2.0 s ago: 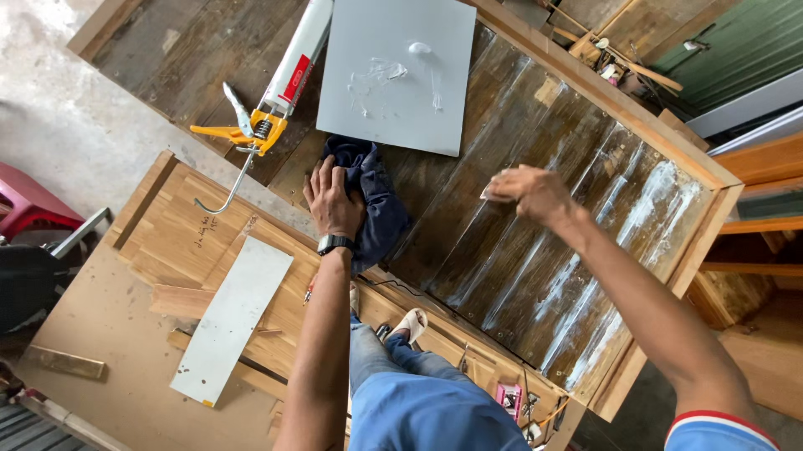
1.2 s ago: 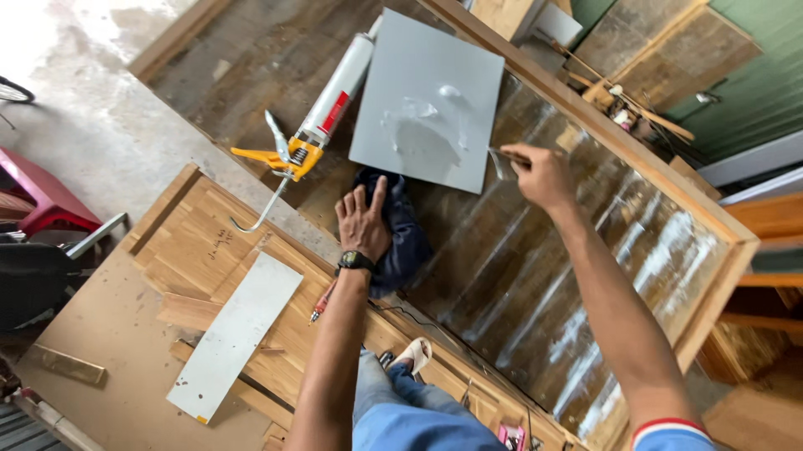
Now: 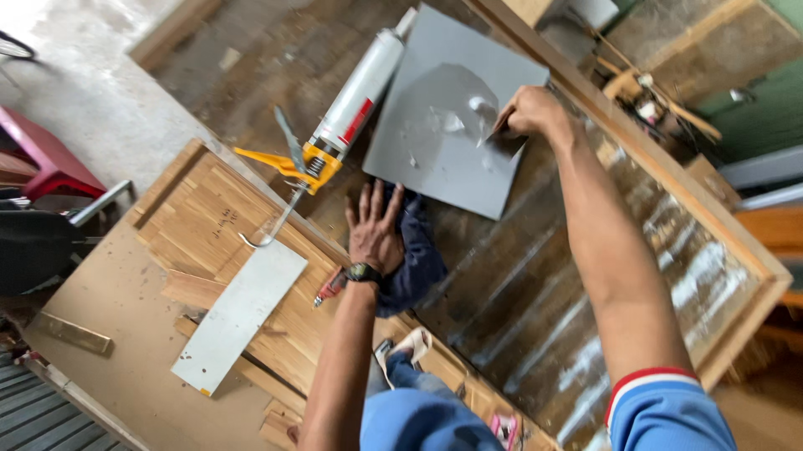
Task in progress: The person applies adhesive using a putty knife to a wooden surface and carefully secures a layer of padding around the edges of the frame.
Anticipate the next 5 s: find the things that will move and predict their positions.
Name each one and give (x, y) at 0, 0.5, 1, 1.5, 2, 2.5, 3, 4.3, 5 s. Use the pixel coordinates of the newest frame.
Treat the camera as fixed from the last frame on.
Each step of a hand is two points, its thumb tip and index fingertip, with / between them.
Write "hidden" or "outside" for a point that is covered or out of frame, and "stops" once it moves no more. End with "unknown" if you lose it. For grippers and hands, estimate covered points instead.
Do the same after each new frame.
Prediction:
putty knife: (496, 127) (555, 240) (558, 251) (548, 246) (542, 264) (582, 233) (582, 221) (592, 205) (580, 222)
left hand: (408, 221)/(402, 184) (413, 222)/(404, 186) (404, 228)/(404, 186) (400, 233)/(405, 186) (402, 231)/(404, 186) (406, 226)/(403, 187) (405, 226)/(403, 186) (397, 234)/(403, 186) (399, 234)/(401, 185)
right hand: (516, 129)/(494, 127) (585, 246)/(560, 242) (591, 251)/(560, 251) (572, 246)/(548, 248) (567, 264)/(547, 263) (610, 234)/(580, 234) (614, 223)/(581, 217) (608, 221)/(588, 208) (596, 231)/(580, 223)

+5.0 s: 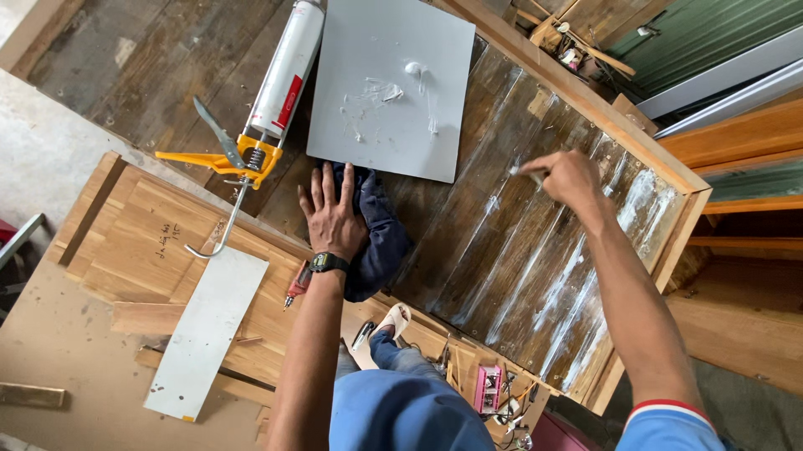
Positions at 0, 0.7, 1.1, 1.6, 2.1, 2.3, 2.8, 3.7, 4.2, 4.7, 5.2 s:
putty knife: (527, 172) (524, 169) (505, 199) (541, 175) (510, 158) (515, 156) (540, 177) (511, 175) (489, 228) (502, 196) (461, 295)
right hand: (542, 178)/(527, 173) (537, 192)/(521, 173) (524, 218)/(505, 202) (550, 174)/(545, 168) (510, 158)/(527, 157) (514, 166)/(529, 166) (541, 171)/(552, 172) (521, 185)/(510, 175) (508, 241)/(486, 233) (513, 211)/(498, 196) (477, 309)/(452, 296)

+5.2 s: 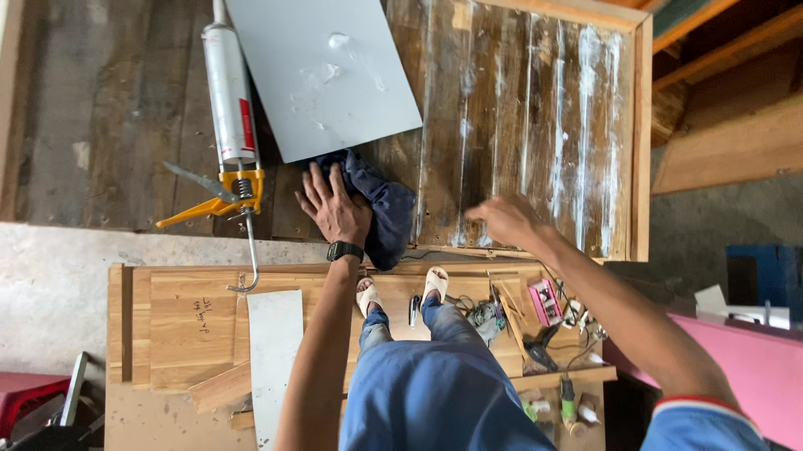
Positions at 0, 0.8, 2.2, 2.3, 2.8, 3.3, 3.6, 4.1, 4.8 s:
putty knife: (474, 217) (392, 53) (475, 131) (507, 153) (510, 186) (503, 165) (504, 175) (513, 216) (513, 178)
left hand: (355, 201)/(334, 166) (341, 198)/(311, 151) (337, 202)/(312, 154) (338, 202)/(312, 156) (336, 199)/(311, 157) (333, 199)/(310, 166) stops
right hand: (494, 221)/(468, 222) (406, 54)/(385, 51) (491, 123)/(468, 120) (516, 153)/(497, 147) (514, 184)/(505, 185) (521, 162)/(500, 165) (516, 170)/(501, 174) (521, 205)/(499, 211) (526, 175)/(520, 164)

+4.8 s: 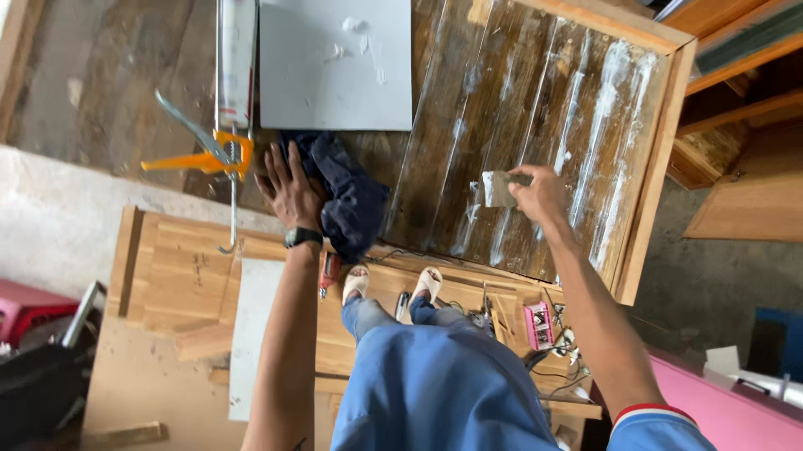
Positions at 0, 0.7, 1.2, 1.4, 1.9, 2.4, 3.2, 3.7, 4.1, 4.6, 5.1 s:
putty knife: (501, 188) (457, 204) (451, 221) (479, 200) (491, 190) (461, 199) (454, 194) (480, 186) (467, 198) (497, 208) (485, 206)
right hand: (514, 187)/(511, 175) (464, 206)/(472, 196) (454, 230)/(453, 217) (490, 211)/(488, 196) (499, 194)/(499, 184) (470, 203)/(459, 197) (477, 204)/(454, 194) (485, 203)/(478, 183) (482, 204)/(470, 190) (501, 220)/(497, 208) (488, 215)/(487, 204)

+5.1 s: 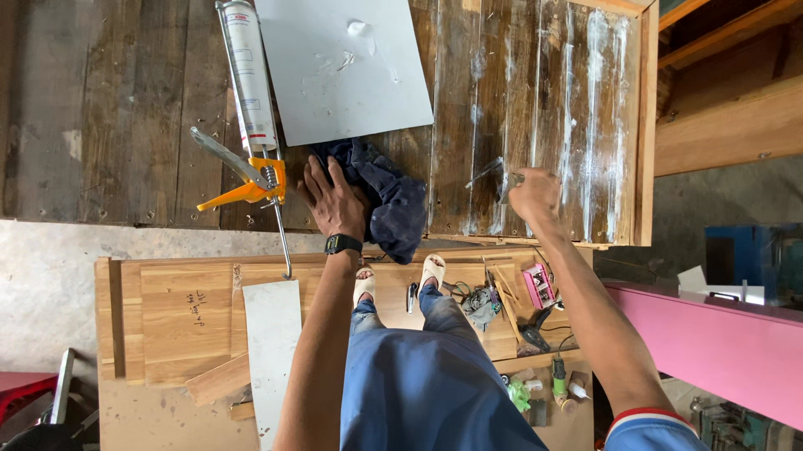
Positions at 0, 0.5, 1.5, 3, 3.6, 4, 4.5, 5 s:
putty knife: (509, 183) (476, 180) (483, 180) (470, 179) (471, 176) (474, 170) (473, 154) (471, 127)
dark blue cloth: (385, 198) (385, 198) (385, 198) (369, 196) stops
left hand: (350, 188)/(327, 158) (350, 189)/(328, 159) (350, 188)/(329, 157) (417, 195)/(378, 160) stops
right hand: (515, 191)/(510, 181) (500, 182)/(475, 179) (508, 184)/(479, 177) (485, 174)/(475, 187) (486, 170)/(473, 178) (493, 162)/(477, 174) (501, 150)/(477, 163) (506, 126)/(474, 136)

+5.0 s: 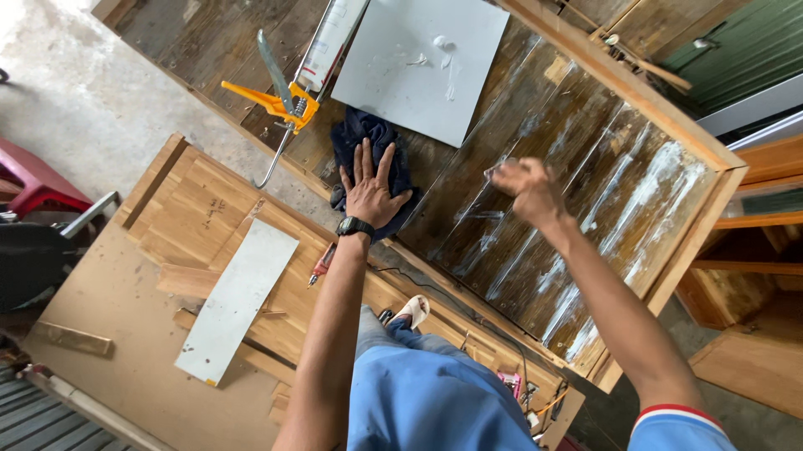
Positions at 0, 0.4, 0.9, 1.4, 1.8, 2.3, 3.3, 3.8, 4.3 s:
putty knife: (497, 173) (536, 125) (584, 94) (574, 73) (502, 117) (550, 322) (482, 383) (474, 356) (463, 343)
dark blue cloth: (371, 168) (371, 168) (371, 168) (371, 168) (373, 172) (436, 177) (415, 278) (353, 154) (355, 165)
left hand: (411, 191)/(391, 143) (410, 186)/(392, 143) (402, 179)/(389, 155) (404, 184)/(389, 157) (400, 183)/(390, 161) (454, 190)/(471, 159) (430, 286)/(440, 296) (356, 163)/(377, 149) (379, 162)/(379, 137)
right hand: (528, 189)/(495, 182) (560, 148)/(538, 124) (597, 118)/(583, 92) (580, 92)/(575, 85) (502, 91)/(506, 83) (532, 347)/(547, 324) (487, 386)/(492, 392) (469, 362)/(480, 368) (466, 352)/(471, 335)

